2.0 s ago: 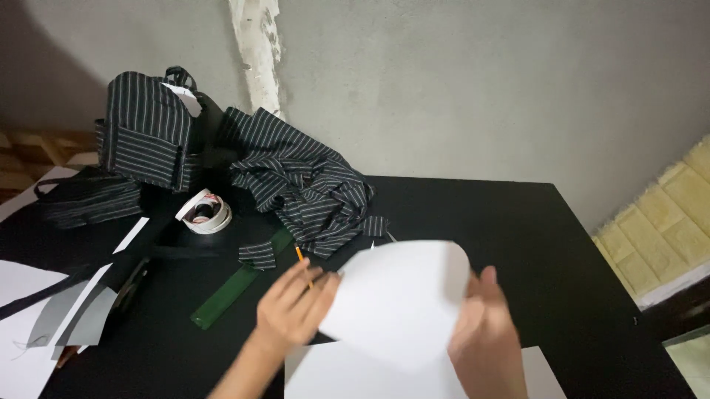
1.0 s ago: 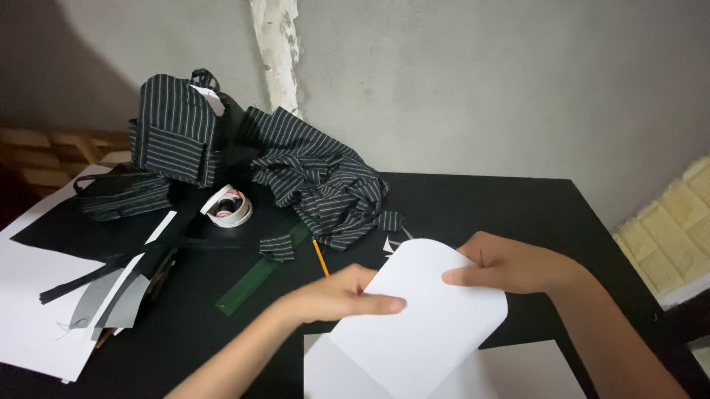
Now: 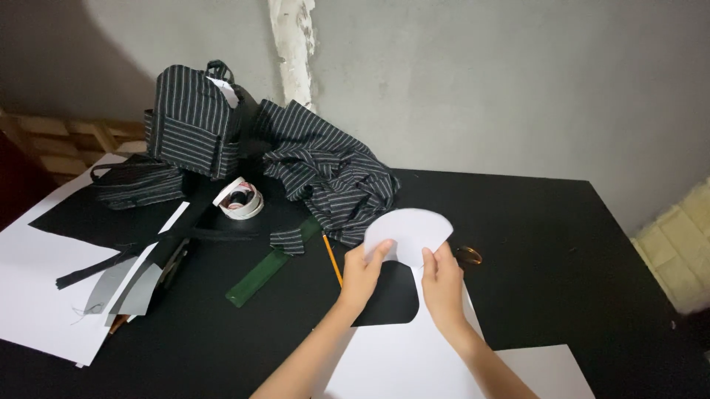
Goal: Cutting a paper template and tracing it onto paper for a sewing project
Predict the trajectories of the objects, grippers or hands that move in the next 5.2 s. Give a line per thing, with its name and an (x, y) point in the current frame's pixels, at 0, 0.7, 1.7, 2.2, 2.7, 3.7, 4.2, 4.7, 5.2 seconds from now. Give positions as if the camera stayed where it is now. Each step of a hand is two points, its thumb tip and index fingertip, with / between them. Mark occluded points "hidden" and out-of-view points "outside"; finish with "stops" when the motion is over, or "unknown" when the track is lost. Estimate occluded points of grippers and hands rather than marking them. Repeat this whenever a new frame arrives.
rounded white paper template: (407, 234) (397, 238) (393, 252) (392, 251) (390, 252) (396, 228) (410, 251) (411, 247) (410, 242)
left hand: (388, 240)/(389, 251) (389, 252)/(384, 266) (388, 264)/(372, 270) (387, 264)/(383, 266) (388, 267)/(385, 265) (364, 257)/(383, 250) (384, 255)/(380, 239) (381, 255)/(378, 241) (380, 254)/(374, 238)
right hand: (426, 251)/(430, 238) (418, 261)/(417, 254) (417, 271)/(409, 270) (417, 272)/(417, 289) (417, 272)/(413, 284) (436, 263)/(440, 239) (439, 255)/(439, 254) (431, 258)/(443, 236) (428, 258)/(437, 240)

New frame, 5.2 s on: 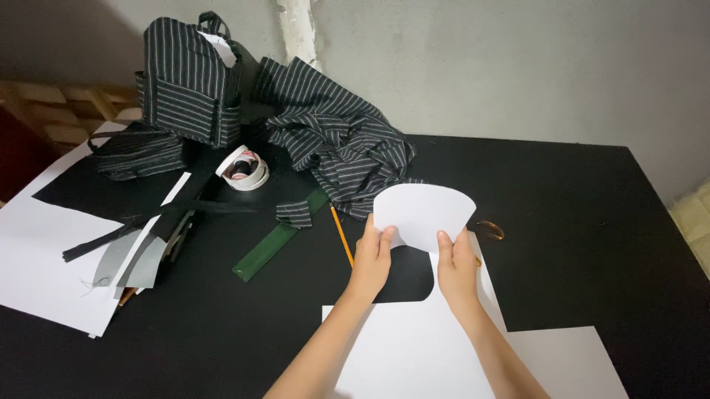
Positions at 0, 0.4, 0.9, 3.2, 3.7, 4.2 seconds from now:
rounded white paper template: (423, 216) (413, 216) (450, 290) hidden hidden (240, 278)
white paper sheet with cutouts: (424, 344) (424, 344) (424, 344) hidden hidden (586, 207)
left hand: (390, 229)/(384, 210) (383, 231)/(380, 212) (387, 291)/(391, 290) unknown
right hand: (443, 233)/(452, 213) (441, 237)/(435, 233) (450, 279)/(450, 269) unknown

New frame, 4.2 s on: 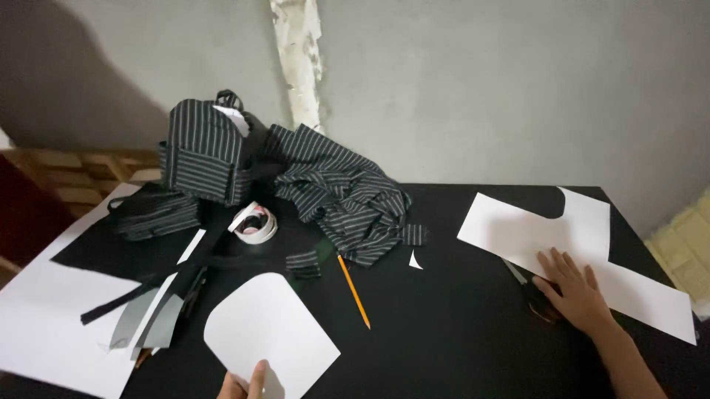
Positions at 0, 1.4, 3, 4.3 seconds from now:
rounded white paper template: (270, 335) (541, 248) (544, 256) (544, 256)
white paper sheet with cutouts: (571, 249) (589, 251) stops
black pinstriped fabric: (338, 196) (338, 196) (348, 146) (372, 200)
left hand: (262, 365)/(249, 398) (324, 217)/(316, 196) (387, 23)/(375, 21) (394, 204)/(383, 182)
right hand: (537, 283)/(539, 253) (557, 264)/(562, 291) (379, 146)/(406, 112) (422, 201)/(407, 195)

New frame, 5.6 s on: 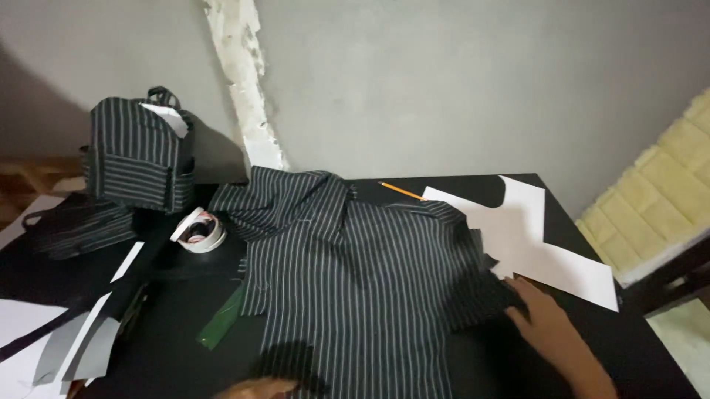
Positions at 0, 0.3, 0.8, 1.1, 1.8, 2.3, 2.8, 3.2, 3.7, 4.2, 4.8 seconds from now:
black pinstriped fabric: (355, 277) (351, 275) (348, 272) (351, 270) (349, 266) (345, 265) (331, 271) (341, 271) (350, 271) (352, 264) (347, 267)
left hand: (289, 382)/(292, 386) (402, 386)/(414, 377) (399, 383)/(409, 376) (359, 366)/(367, 338) (405, 244)/(404, 215) (415, 226)/(416, 216) (391, 320)/(406, 299) (356, 242)/(348, 221) (363, 233)/(359, 230) (357, 259)/(355, 237) (277, 331)/(262, 301)
right hand: (509, 311)/(505, 281) (458, 346)/(472, 365) (421, 379)/(429, 368) (469, 369)/(448, 357) (382, 344)/(391, 312) (386, 335)/(392, 314) unknown

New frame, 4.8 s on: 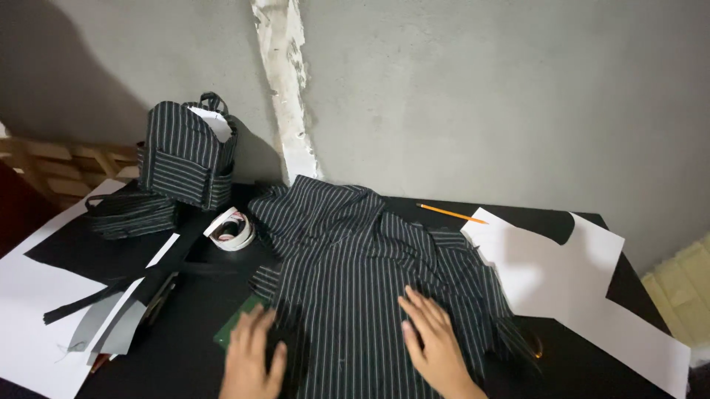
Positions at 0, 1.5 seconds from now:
rounded white paper template: (532, 275) (686, 277)
left hand: (282, 344)/(272, 311) (306, 367)/(299, 346)
right hand: (406, 323)/(400, 296) (630, 332)/(613, 357)

